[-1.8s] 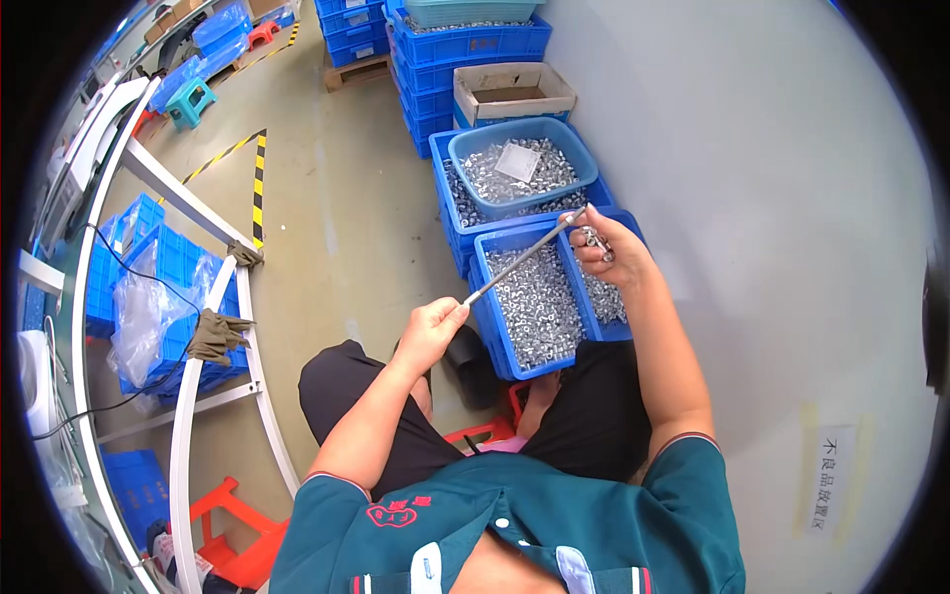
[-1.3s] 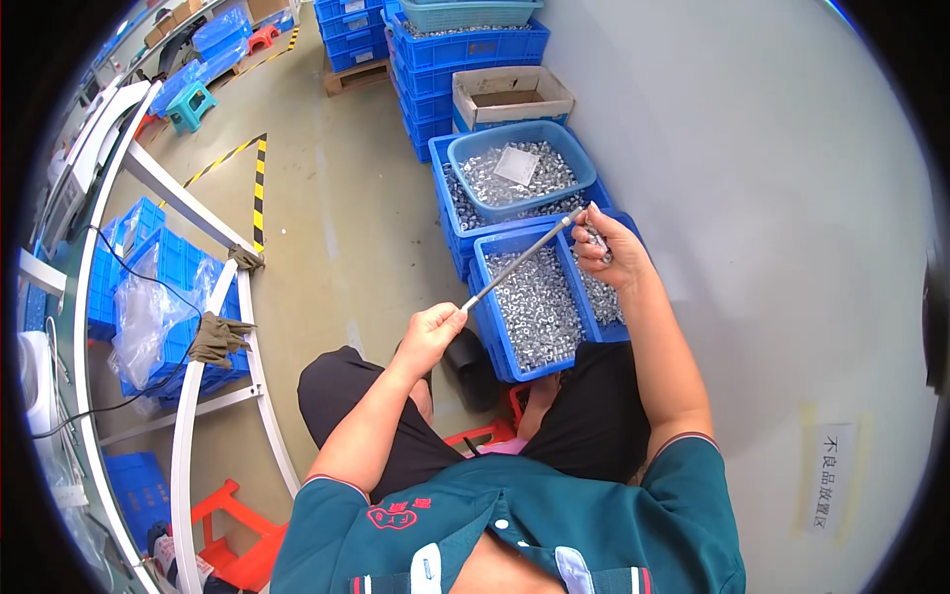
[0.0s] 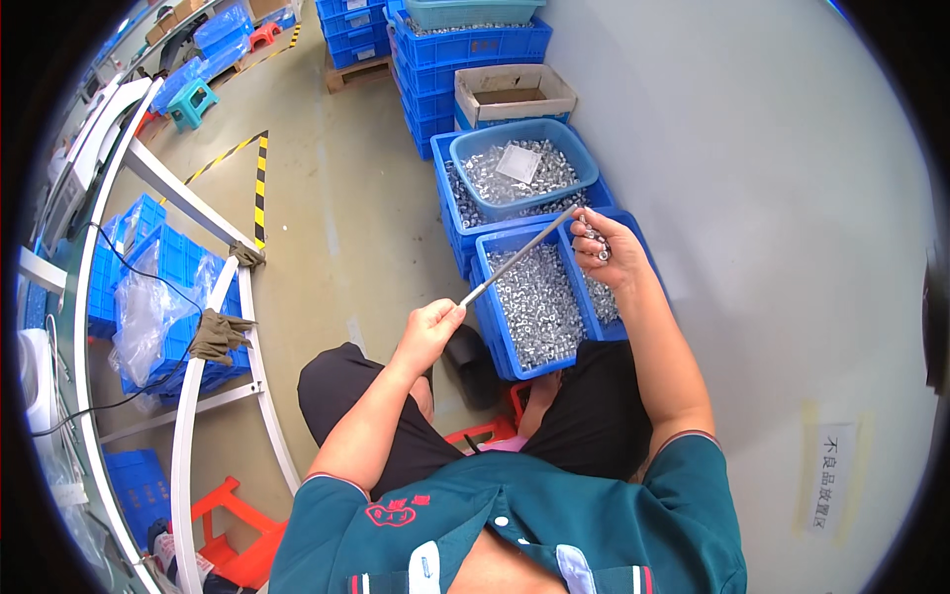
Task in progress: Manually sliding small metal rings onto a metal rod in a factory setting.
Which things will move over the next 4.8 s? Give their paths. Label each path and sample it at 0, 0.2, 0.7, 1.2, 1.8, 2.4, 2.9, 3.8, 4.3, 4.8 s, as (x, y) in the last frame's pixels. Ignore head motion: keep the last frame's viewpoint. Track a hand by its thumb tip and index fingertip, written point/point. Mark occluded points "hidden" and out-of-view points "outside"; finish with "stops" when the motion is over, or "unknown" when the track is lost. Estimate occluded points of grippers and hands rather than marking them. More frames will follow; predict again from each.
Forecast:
right hand: (588, 211)/(578, 215) (599, 201)/(583, 205) (591, 209)/(580, 209) (577, 222)/(558, 229) (595, 205)/(584, 213) (587, 205)/(575, 217) (584, 210)/(572, 220) (574, 225)/(564, 234) (580, 223)/(564, 222) (593, 216)/(577, 216)

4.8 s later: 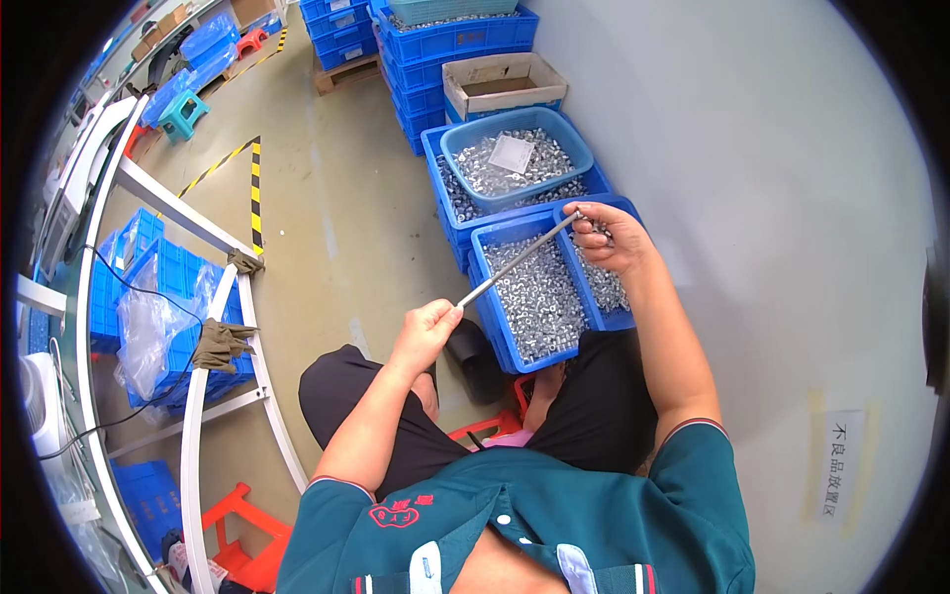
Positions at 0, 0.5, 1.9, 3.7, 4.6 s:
handful of small metal rings: (603, 230) (603, 225) (584, 236) (585, 238) (604, 234)
right hand: (588, 204)/(572, 205) (591, 194)/(571, 199) (570, 213)/(553, 216) (572, 209)/(557, 216) (580, 203)/(573, 213)

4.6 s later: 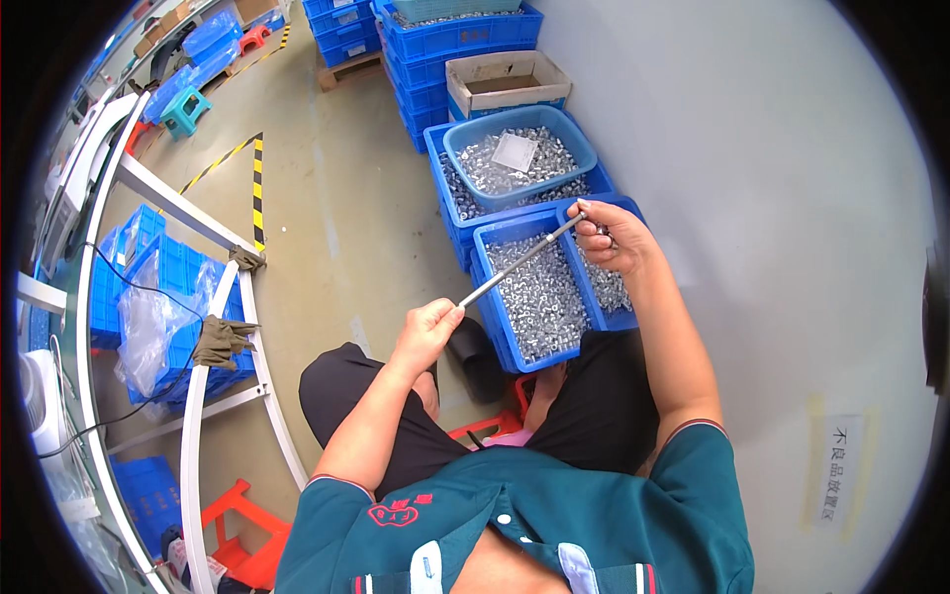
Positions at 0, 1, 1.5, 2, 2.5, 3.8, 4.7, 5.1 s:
thin metal rod: (521, 260) (512, 237) (515, 238) (525, 256) (517, 245) (518, 257) stops
handful of small metal rings: (607, 235) (569, 255) (577, 246) (600, 235) (575, 246) (598, 234) stops
right hand: (583, 203)/(576, 213) (555, 226)/(551, 242) (564, 223)/(556, 230) (589, 193)/(577, 206) (562, 226)/(547, 232) (582, 200)/(562, 207) (593, 197)/(581, 200) (584, 205)/(574, 211)

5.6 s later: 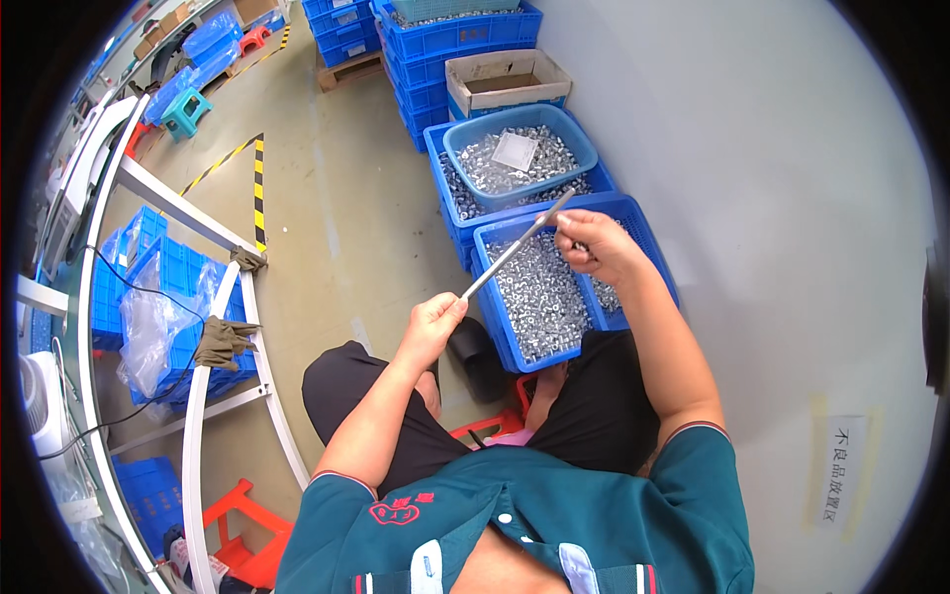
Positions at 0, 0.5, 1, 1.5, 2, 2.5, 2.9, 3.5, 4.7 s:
handful of small metal rings: (582, 247) (600, 230) (574, 243) (569, 255) (594, 234) (589, 225) (591, 223) (597, 227) (577, 253)
right hand: (563, 216)/(547, 219) (590, 193)/(577, 202) (563, 208)/(537, 221) (555, 233)/(552, 245) (579, 207)/(571, 214) (588, 198)/(569, 204) (589, 195)/(575, 205) (589, 192)/(578, 207) (548, 224)/(543, 228)

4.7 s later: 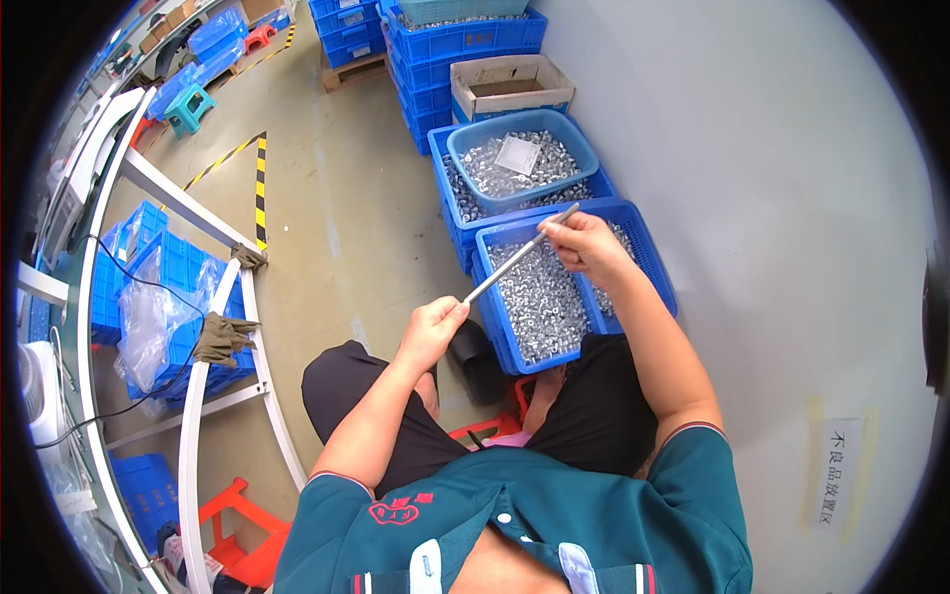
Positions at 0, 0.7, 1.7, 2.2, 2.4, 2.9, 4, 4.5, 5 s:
handful of small metal rings: (579, 255) (594, 232) (582, 245) (600, 231) (596, 232) (579, 247) (589, 233) (603, 240) (588, 244)
right hand: (550, 227)/(545, 230) (586, 203)/(575, 211) (571, 216)/(552, 227) (593, 198)/(583, 210) (584, 200)/(575, 211) (563, 216)/(556, 229) (580, 211)/(573, 217) (573, 216)/(578, 219) (572, 228)/(562, 220)

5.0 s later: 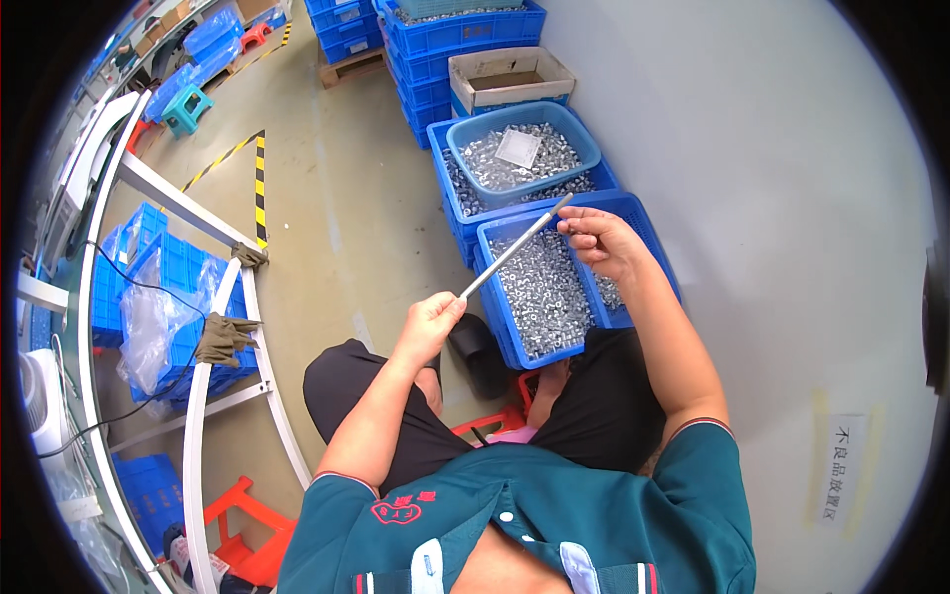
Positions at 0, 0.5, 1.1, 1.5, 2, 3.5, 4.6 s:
handful of small metal rings: (591, 238) (600, 219) (570, 232) (596, 226) (587, 225) (589, 228) (588, 215)
right hand: (574, 221)/(564, 214) (598, 187)/(593, 206) (566, 215)/(555, 220) (588, 197)/(579, 204) (574, 203)/(565, 205) (575, 193)/(579, 208) (587, 195)/(581, 202)

